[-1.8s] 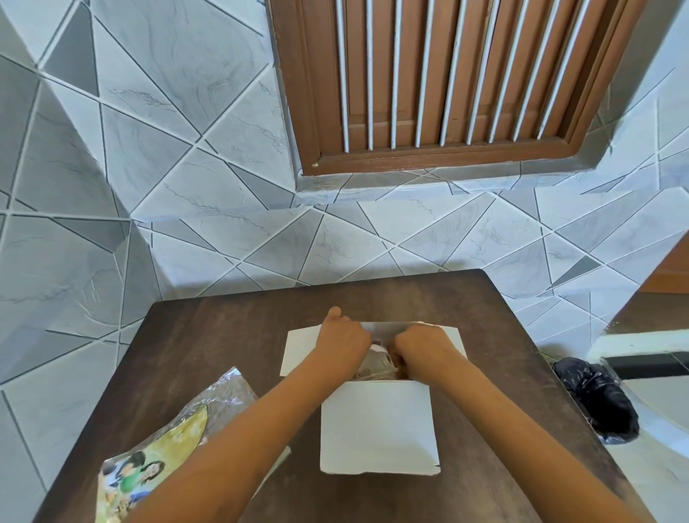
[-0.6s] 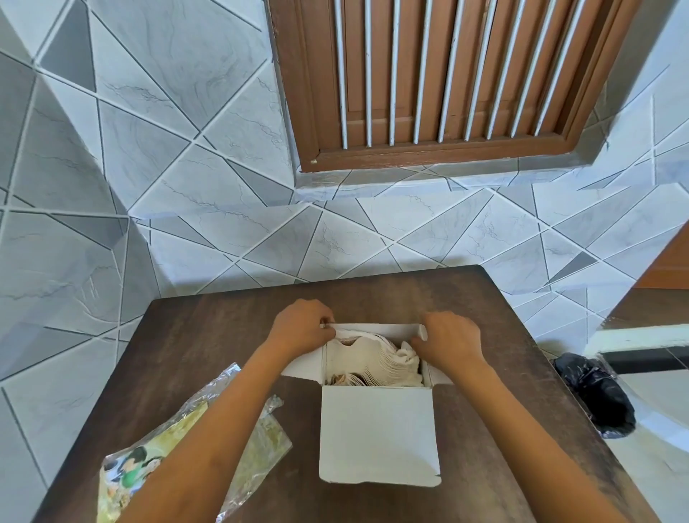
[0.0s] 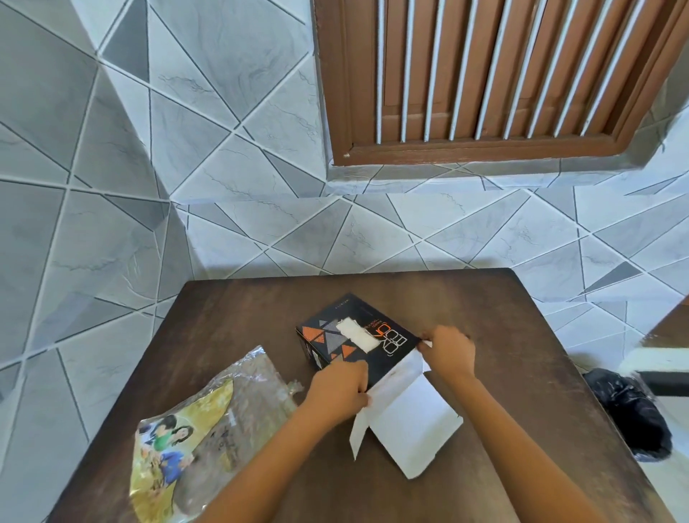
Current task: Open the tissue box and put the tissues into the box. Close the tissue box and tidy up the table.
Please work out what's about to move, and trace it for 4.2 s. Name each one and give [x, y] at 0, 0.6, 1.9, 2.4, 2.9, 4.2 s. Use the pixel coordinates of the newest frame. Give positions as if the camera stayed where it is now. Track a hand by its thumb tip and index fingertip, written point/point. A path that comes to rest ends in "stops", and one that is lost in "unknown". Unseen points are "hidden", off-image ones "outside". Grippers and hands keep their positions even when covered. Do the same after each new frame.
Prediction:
black cardboard box with orange triangles: [361, 345] [361, 359] [347, 357] stops
left hand: [368, 394]/[360, 388] [338, 360]/[331, 324] [318, 387]/[315, 333] stops
right hand: [422, 339]/[417, 337] [392, 371]/[426, 346] [403, 389]/[394, 320] [394, 364]/[388, 309] [420, 346]/[436, 336] [411, 340]/[416, 333]

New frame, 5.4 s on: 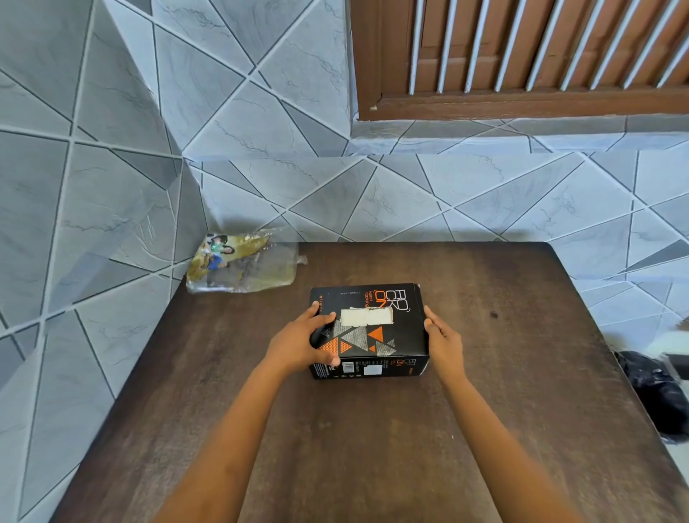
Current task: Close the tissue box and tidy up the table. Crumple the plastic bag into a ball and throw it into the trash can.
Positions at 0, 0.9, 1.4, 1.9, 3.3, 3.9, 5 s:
black cardboard box with orange triangles: [368, 330] [371, 277] [368, 256] stops
clear plastic bag with yellow print: [243, 262] [243, 262] [243, 262] [243, 262] [264, 308] [354, 420] [340, 367]
left hand: [338, 362]/[333, 310] [345, 290]/[342, 267] [344, 265]/[341, 246] [271, 274]/[269, 262] [227, 346]/[229, 344] [328, 423]/[328, 425] [309, 373]/[306, 358]
right hand: [426, 322]/[423, 308] [393, 294]/[399, 262] [389, 273]/[396, 244] [309, 262]/[316, 237] [295, 358]/[293, 311] [350, 454]/[366, 378] [365, 445]/[383, 352]

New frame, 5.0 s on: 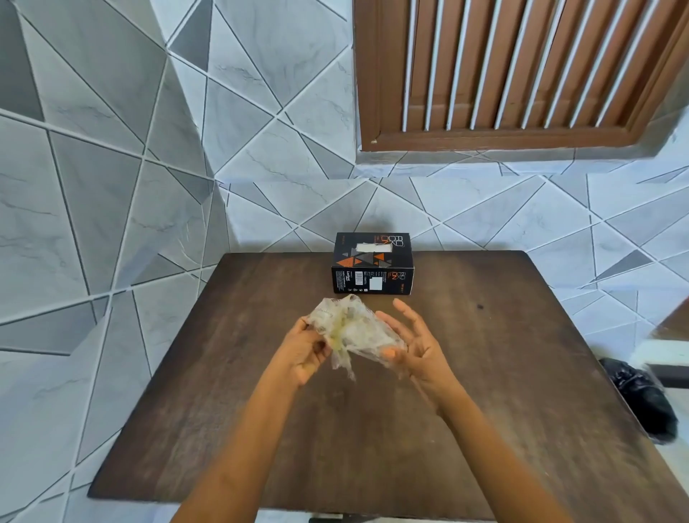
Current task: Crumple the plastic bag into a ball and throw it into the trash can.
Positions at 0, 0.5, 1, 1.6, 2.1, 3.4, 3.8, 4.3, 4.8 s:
clear plastic bag with yellow print: [353, 332] [375, 335] [370, 324] [387, 336] [460, 366] outside outside outside [622, 386]
left hand: [330, 331]/[328, 318] [358, 345]/[370, 327] [358, 319]/[367, 318] [364, 330]/[380, 323] [449, 359]/[447, 354] outside outside [674, 387]/[686, 380] [614, 392]/[618, 391]
right hand: [379, 354]/[389, 303] [376, 344]/[380, 325] [379, 334]/[374, 320] [392, 336]/[387, 330] [473, 372]/[467, 359] outside outside outside [625, 400]/[620, 397]

